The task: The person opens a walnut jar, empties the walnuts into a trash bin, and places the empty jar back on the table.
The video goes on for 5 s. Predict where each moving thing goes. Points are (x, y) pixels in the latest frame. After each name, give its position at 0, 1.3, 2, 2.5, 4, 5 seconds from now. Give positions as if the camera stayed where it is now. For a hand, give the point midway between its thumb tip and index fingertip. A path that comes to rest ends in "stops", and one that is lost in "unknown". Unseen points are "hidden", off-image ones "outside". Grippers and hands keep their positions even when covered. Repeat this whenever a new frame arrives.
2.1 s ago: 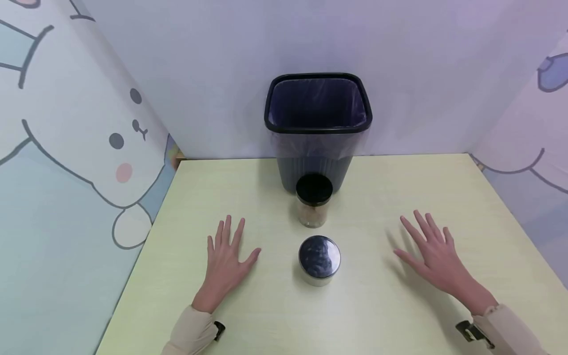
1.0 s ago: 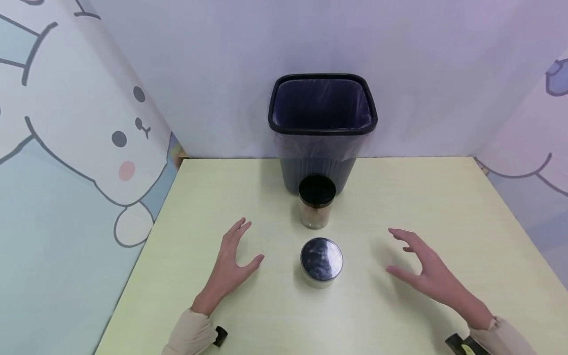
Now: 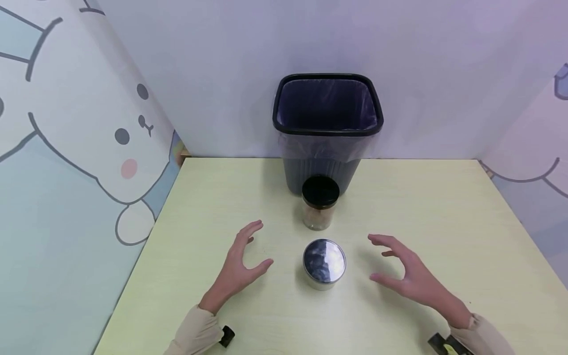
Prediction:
clear plastic jar of walnuts: (323, 274) (323, 274) (323, 274) (324, 273) (336, 266) (333, 271)
round black jar lid: (324, 260) (324, 260) (324, 260) (325, 261) (320, 262) (310, 267)
left hand: (266, 245) (281, 247) (291, 247) (296, 248) (316, 264) (322, 277)
right hand: (374, 259) (349, 267) (334, 270) (325, 271) (331, 270) (324, 275)

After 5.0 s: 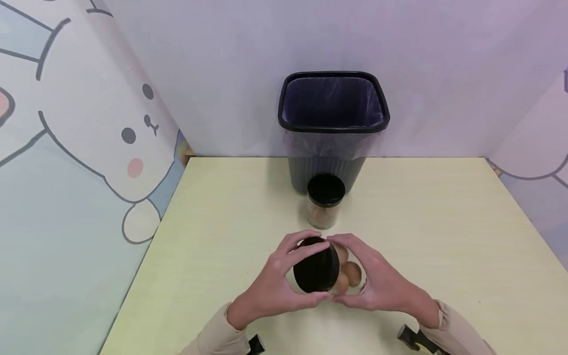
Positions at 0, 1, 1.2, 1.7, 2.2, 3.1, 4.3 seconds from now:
left hand: (329, 275) (332, 269) (331, 263) (329, 264) (324, 283) (329, 273) (321, 287)

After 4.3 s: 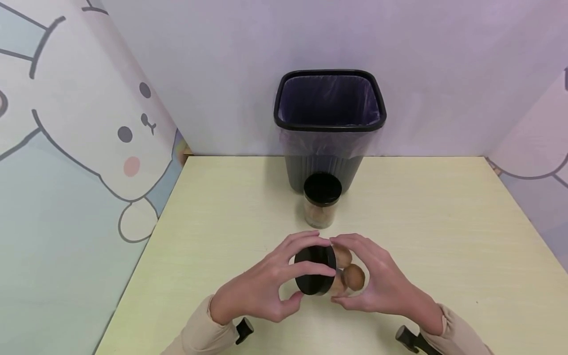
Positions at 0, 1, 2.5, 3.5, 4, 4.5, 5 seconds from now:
left hand: (314, 287) (319, 277) (313, 294) (320, 279) (320, 290) (317, 293) (318, 289)

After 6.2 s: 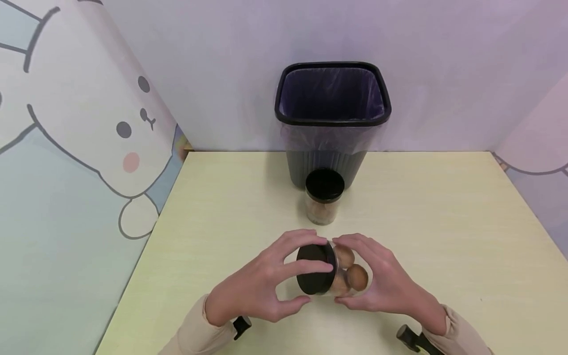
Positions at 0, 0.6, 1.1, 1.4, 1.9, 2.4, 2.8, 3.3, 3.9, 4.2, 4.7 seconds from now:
round black jar lid: (316, 267) (319, 264) (316, 265) (314, 264) (308, 254) (304, 244) (300, 239) (293, 238) (290, 238) stops
left hand: (321, 289) (320, 283) (323, 276) (324, 272) (317, 259) (315, 247) (311, 240) (306, 240) (302, 240) stops
right hand: (336, 274) (339, 271) (338, 272) (340, 271) (343, 271) (346, 272) stops

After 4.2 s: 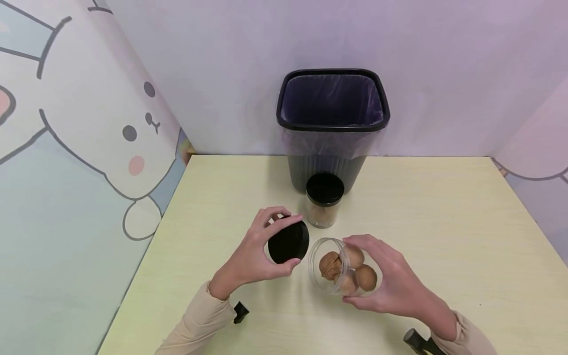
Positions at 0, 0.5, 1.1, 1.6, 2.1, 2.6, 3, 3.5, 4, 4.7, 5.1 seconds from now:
clear plastic jar of walnuts: (345, 269) (345, 268) (345, 267) (344, 266) (344, 266) (345, 265) (346, 265) (347, 265) (349, 263) (358, 250) (363, 241)
round black jar lid: (288, 241) (287, 241) (286, 242) (283, 242) (278, 242) (276, 244) (275, 246) (275, 249) (273, 250) stops
left hand: (301, 243) (300, 244) (298, 247) (293, 246) (289, 246) (286, 247) (284, 249) (284, 253) (284, 255) (279, 239) (272, 222)
right hand: (347, 273) (347, 273) (347, 272) (346, 270) (346, 270) (348, 270) (348, 270) (350, 270) (352, 269) (362, 254) (367, 245)

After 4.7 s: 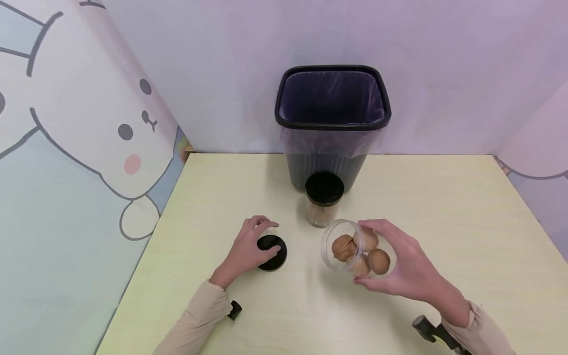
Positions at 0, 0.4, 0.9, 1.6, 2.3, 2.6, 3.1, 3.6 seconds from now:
clear plastic jar of walnuts: (358, 251) (363, 242) (372, 231) (384, 215) (399, 192) (405, 180) (413, 169) (423, 147)
left hand: (278, 239) (270, 222) (266, 203) (266, 179) (268, 159) (270, 150) (274, 135) (279, 123)
right hand: (362, 256) (367, 247) (376, 236) (390, 220) (404, 197) (411, 187) (420, 175) (428, 156)

